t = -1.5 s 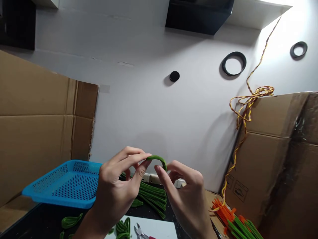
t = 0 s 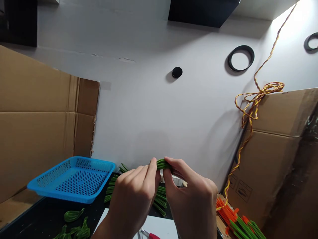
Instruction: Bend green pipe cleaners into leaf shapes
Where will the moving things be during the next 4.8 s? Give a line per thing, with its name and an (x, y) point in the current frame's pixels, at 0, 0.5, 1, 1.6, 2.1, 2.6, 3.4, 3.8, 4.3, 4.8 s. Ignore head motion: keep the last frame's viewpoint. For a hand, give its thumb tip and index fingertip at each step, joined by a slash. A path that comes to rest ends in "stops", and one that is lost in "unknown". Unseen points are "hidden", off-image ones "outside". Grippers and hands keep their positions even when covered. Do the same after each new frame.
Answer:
green pipe cleaner leaf: (162, 164) (174, 174) (164, 162) (161, 162) (163, 165) (159, 168) (170, 171) (166, 166) (168, 171) (166, 169)
left hand: (155, 170)/(156, 159) (167, 167)/(167, 174) (168, 171)/(163, 165) (169, 178)/(160, 174) (169, 175)/(163, 171) (163, 157)/(163, 176) (169, 167)/(177, 176) (170, 171)/(174, 173) (169, 166)/(171, 184) (170, 179)/(170, 181)
right hand: (175, 165)/(164, 163) (176, 164)/(172, 161) (173, 163)/(170, 157) (162, 167)/(158, 165) (166, 161)/(159, 163) (165, 159)/(160, 167) (173, 156)/(172, 167) (167, 155)/(171, 151) (173, 159)/(165, 159) (164, 162)/(161, 151)

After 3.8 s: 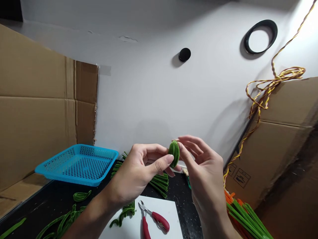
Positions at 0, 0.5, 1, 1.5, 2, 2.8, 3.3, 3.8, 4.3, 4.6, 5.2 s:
green pipe cleaner leaf: (173, 153) (176, 158) (173, 156) (163, 145) (165, 148) (167, 148) (166, 152) (166, 150) (164, 150) (165, 150) (167, 151)
left hand: (180, 158)/(183, 160) (178, 153)/(180, 171) (178, 166)/(178, 168) (170, 153)/(173, 148) (167, 155)/(169, 167) (168, 149)/(167, 152) (169, 152)/(167, 156) (171, 154)/(165, 155) (166, 157)/(164, 156) (164, 157)/(163, 158) (170, 155)/(167, 154)
right hand: (175, 143)/(178, 139) (181, 147)/(173, 146) (171, 149)/(167, 138) (166, 151)/(163, 140) (166, 155)/(160, 146) (165, 153)/(162, 149) (165, 153)/(163, 148) (166, 154)/(164, 147) (167, 157)/(163, 147) (165, 157)/(161, 150) (169, 154)/(170, 146)

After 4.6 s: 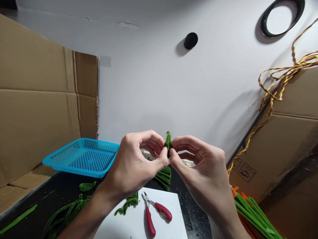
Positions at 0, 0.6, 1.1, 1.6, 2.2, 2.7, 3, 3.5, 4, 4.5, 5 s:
green pipe cleaner leaf: (168, 143) (171, 144) (175, 150) (170, 143) (172, 140) (168, 140) (169, 139) (168, 149) (166, 147) (167, 150) (165, 148)
left hand: (167, 150)/(167, 151) (174, 148)/(171, 147) (179, 149)/(175, 146) (179, 150)/(175, 142) (168, 139)/(166, 142) (166, 139)/(167, 142) (172, 144)/(173, 136) (176, 153)/(177, 144) (169, 151)/(166, 154) (171, 151)/(170, 152) (167, 147)/(168, 153)
right hand: (169, 151)/(165, 143) (173, 147)/(174, 139) (183, 142)/(177, 139) (176, 143)/(173, 147) (171, 142)/(172, 148) (169, 142)/(167, 144) (172, 142)/(168, 137) (170, 148)/(164, 139) (168, 152)/(162, 141) (171, 151)/(164, 148) (170, 150)/(167, 152)

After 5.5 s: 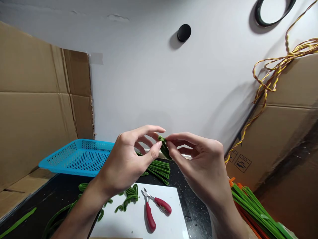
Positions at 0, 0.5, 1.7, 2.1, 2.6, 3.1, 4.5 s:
green pipe cleaner leaf: (164, 147) (164, 139) (170, 139) (171, 138) (171, 140) (177, 140) (159, 149)
left hand: (164, 142)/(167, 132) (160, 135)/(161, 130) (154, 141)/(162, 138) (156, 141)/(164, 138) (166, 141)/(167, 138) (162, 139)/(167, 137) (155, 149)/(160, 148)
right hand: (168, 143)/(161, 137) (161, 143)/(158, 133) (167, 142)/(162, 135) (168, 141)/(165, 132) (168, 142)/(168, 130) (175, 143)/(172, 130) unknown

